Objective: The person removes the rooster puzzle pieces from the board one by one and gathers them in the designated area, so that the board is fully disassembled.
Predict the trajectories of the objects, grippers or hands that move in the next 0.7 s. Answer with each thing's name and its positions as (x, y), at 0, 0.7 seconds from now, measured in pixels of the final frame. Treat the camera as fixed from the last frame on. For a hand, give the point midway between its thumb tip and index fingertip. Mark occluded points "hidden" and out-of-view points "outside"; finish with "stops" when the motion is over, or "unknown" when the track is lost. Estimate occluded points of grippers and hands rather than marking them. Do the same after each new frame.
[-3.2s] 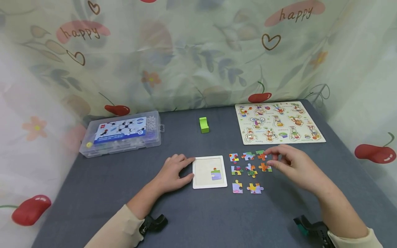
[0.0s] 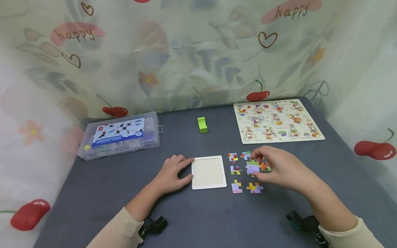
green and lavender puzzle piece: (253, 167) (273, 185)
right hand: (250, 167) (268, 181)

